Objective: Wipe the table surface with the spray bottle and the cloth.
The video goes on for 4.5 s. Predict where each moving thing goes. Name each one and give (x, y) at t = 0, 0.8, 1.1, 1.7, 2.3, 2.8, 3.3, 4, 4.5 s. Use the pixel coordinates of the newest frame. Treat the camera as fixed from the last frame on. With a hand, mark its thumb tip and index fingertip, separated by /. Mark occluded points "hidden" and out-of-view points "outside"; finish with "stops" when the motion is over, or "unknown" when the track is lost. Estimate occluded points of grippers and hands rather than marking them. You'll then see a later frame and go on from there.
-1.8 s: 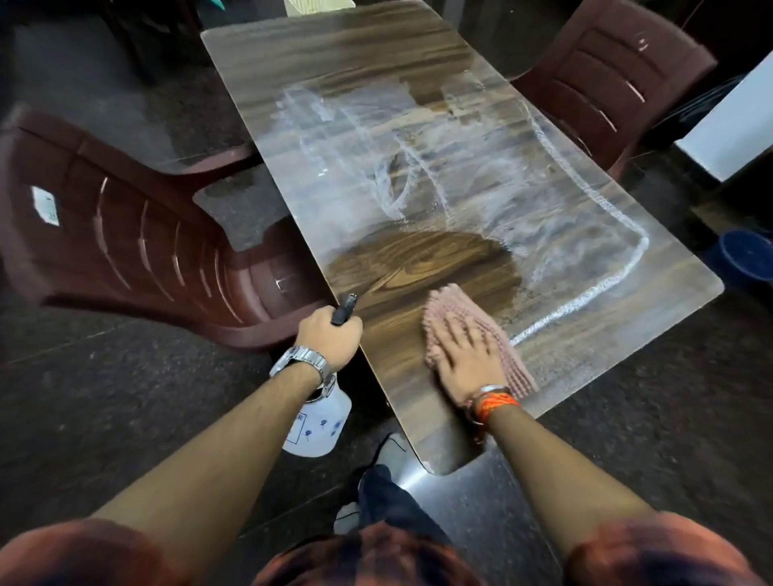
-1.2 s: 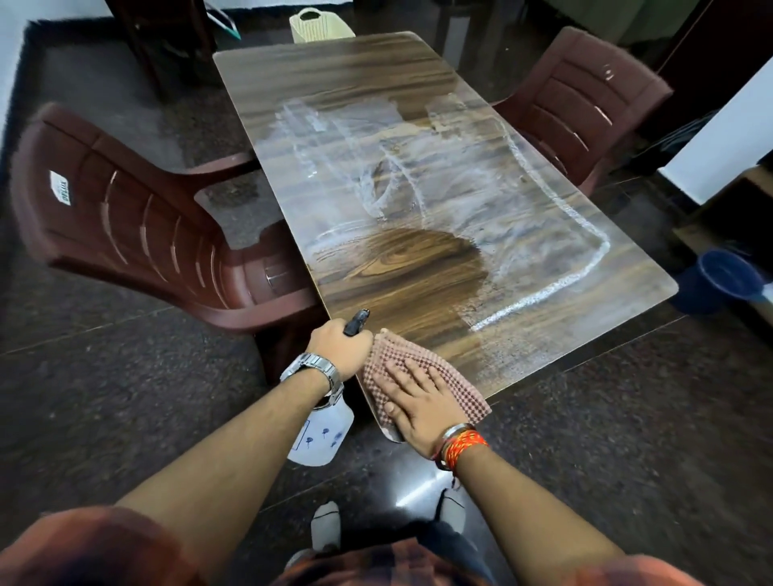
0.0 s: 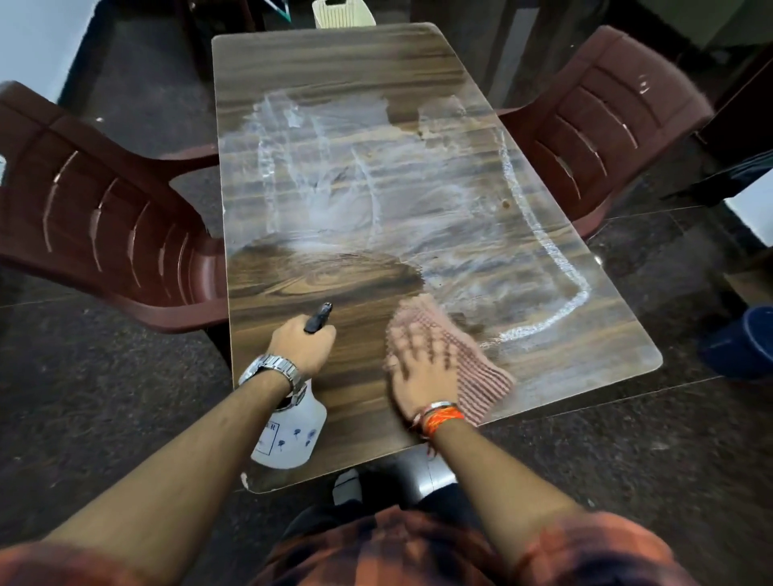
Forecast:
white spray bottle with black nozzle: (292, 420) (451, 455) (430, 498) (401, 545) (425, 494) (509, 444) (544, 418) (561, 380) (643, 360)
red checkered cloth: (447, 359) (595, 327) (484, 340) (584, 363) (511, 367) (618, 317) (536, 322) (474, 238) (538, 284)
left hand: (325, 326)/(321, 342) (460, 359)/(459, 376) (430, 383)/(427, 401) (404, 420)/(404, 441) (435, 384)/(436, 403) (491, 347)/(495, 363) (501, 325)/(511, 342) (495, 309)/(507, 323) (560, 304)/(575, 314)
right hand: (395, 357)/(399, 326) (549, 320)/(554, 295) (443, 361)/(431, 333) (540, 361)/(544, 334) (477, 392)/(463, 362) (578, 319)/(571, 295) (519, 358)/(492, 336) (461, 261)/(438, 244) (568, 324)/(536, 326)

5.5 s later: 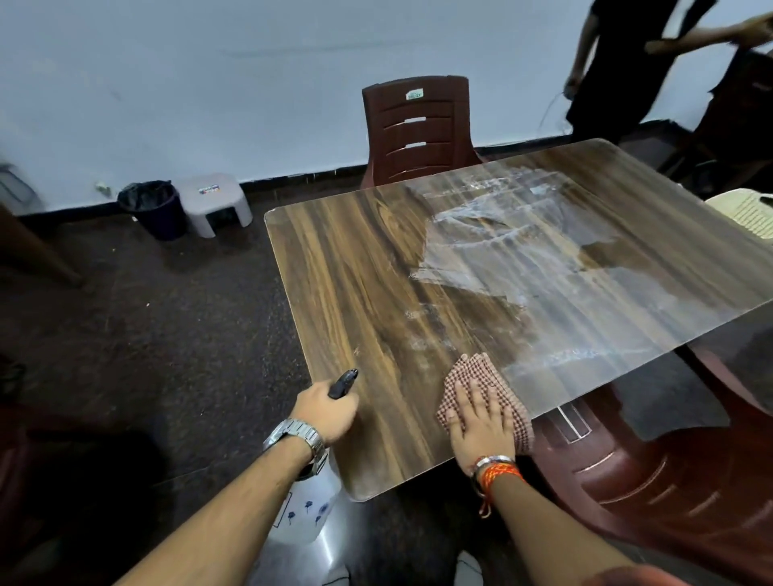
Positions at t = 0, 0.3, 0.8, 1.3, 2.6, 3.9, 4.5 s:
white spray bottle with black nozzle: (307, 495) (390, 458) (444, 425) (381, 379) (421, 304) (463, 460) (569, 468)
red checkered cloth: (486, 401) (490, 398) (501, 389) (456, 319) (471, 220) (562, 360) (588, 355)
left hand: (349, 395)/(347, 409) (417, 366)/(412, 379) (465, 340)/(459, 358) (395, 307)/(394, 319) (421, 254)/(420, 260) (473, 373)/(462, 385) (560, 381)/(558, 394)
right hand: (451, 411)/(458, 380) (456, 422)/(457, 392) (471, 417)/(467, 390) (421, 331)/(416, 309) (444, 226)/(441, 213) (532, 376)/(524, 352) (565, 376)/(550, 352)

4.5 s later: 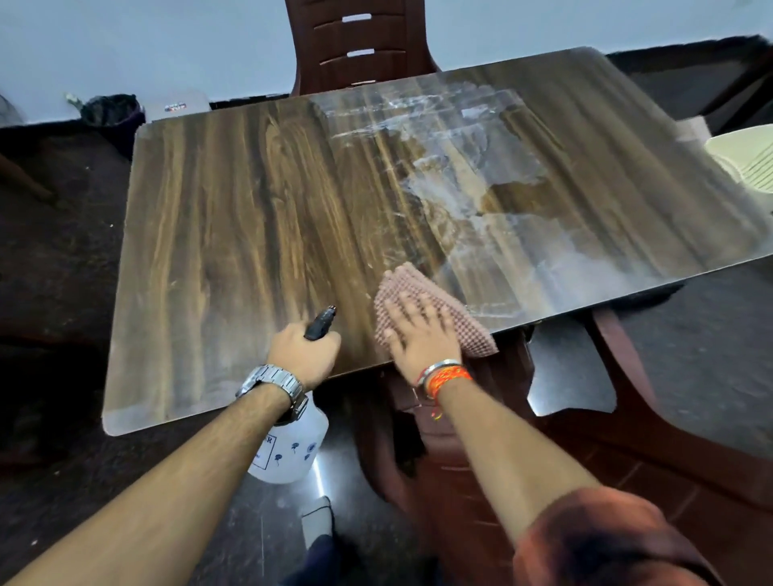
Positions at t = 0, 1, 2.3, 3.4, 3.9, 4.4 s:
white spray bottle with black nozzle: (290, 435) (468, 424) (573, 379) (577, 240) (560, 228) (568, 223)
red checkered cloth: (429, 314) (597, 273) (504, 282) (509, 175) (503, 129) (492, 130)
left hand: (329, 338)/(317, 353) (476, 326)/(473, 341) (515, 289)/(519, 309) (519, 188)/(531, 198) (510, 172)/(510, 192) (511, 176)/(518, 185)
right hand: (391, 334)/(391, 306) (561, 279)/(563, 252) (508, 327)/(473, 316) (506, 203)/(481, 191) (487, 145)/(470, 130) (483, 151)/(459, 145)

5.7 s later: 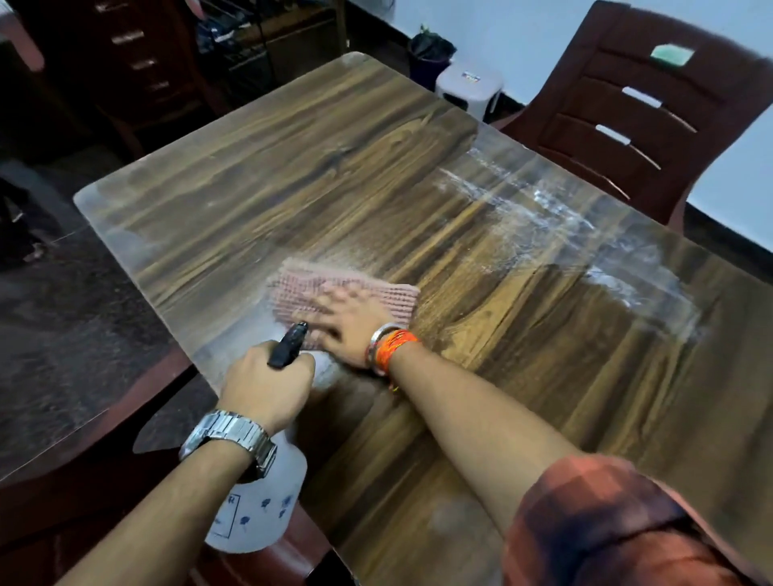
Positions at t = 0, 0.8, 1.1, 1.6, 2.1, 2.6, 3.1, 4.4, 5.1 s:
white spray bottle with black nozzle: (256, 486) (412, 421) (440, 433) (468, 481) outside outside outside outside outside
red checkered cloth: (342, 302) (585, 271) (660, 304) (676, 348) outside outside outside outside outside
left hand: (304, 353)/(292, 374) (449, 321)/(437, 331) (476, 331)/(465, 340) (513, 367)/(501, 376) (601, 500)/(591, 531) outside outside outside outside
right hand: (316, 335)/(301, 314) (542, 275)/(545, 248) (610, 276)/(632, 261) (620, 337)/(633, 309) outside outside outside outside outside

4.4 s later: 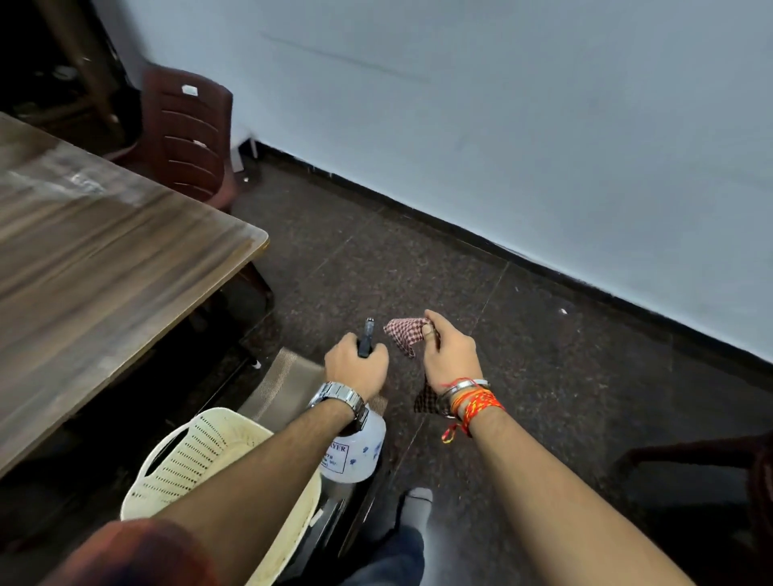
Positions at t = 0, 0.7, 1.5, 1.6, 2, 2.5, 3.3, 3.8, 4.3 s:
white spray bottle with black nozzle: (355, 437) (356, 247) (232, 180) (216, 175) (177, 171) (137, 175) (70, 179) (64, 176) (83, 169)
red checkered cloth: (414, 350) (377, 187) (215, 130) (197, 127) (126, 121) (104, 181) (41, 184) (44, 172) (69, 168)
left hand: (376, 347)/(367, 360) (344, 190)/(343, 201) (189, 144)/(195, 152) (173, 141)/(181, 148) (124, 149)/(134, 155) (73, 165)/(86, 170) (9, 172)/(23, 173) (6, 166)/(20, 171) (28, 157)/(40, 161)
right hand: (427, 327)/(426, 312) (379, 167)/(372, 165) (204, 110)/(194, 112) (188, 109)/(179, 112) (112, 102)/(103, 107) (123, 188)/(104, 198) (61, 191)/(40, 202) (59, 178)/(35, 186) (90, 176)/(69, 184)

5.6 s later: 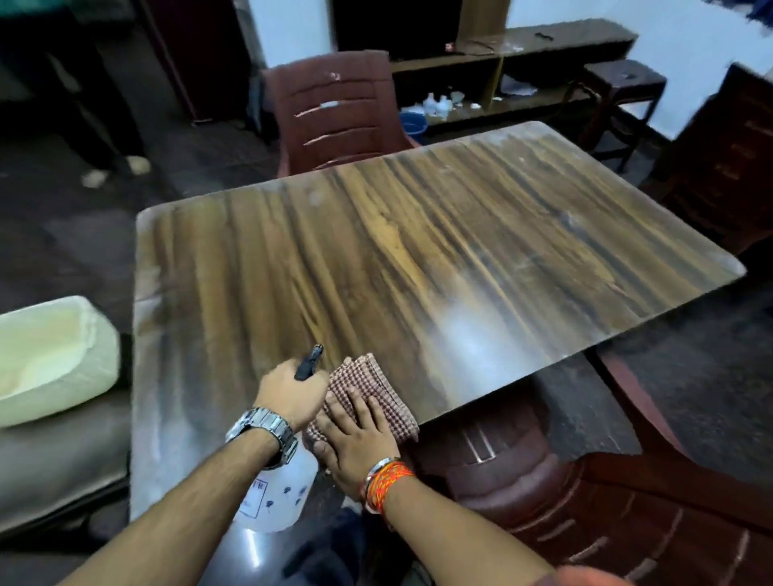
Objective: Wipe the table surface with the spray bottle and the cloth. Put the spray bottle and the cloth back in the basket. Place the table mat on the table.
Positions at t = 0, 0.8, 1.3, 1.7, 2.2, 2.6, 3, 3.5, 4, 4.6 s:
white spray bottle with black nozzle: (277, 478) outside outside outside outside outside outside stops
red checkered cloth: (366, 401) (141, 500) (66, 376) (22, 345) (66, 345) (81, 351) (90, 352) (90, 352) (90, 352) hidden
grey-brown woven table mat: hidden (41, 465) (41, 465) (41, 465) (41, 465) (41, 465) (41, 465) (41, 459) (1, 439) (71, 321)
left hand: (320, 367)/(315, 384) outside outside outside outside outside outside outside outside (19, 263)/(14, 268)
right hand: (321, 450)/(323, 426) outside/(13, 529) outside outside (1, 330)/(9, 329) (11, 357)/(25, 338) outside/(5, 365) (77, 472)/(113, 439) (38, 442)/(49, 420) (95, 303)/(76, 298)

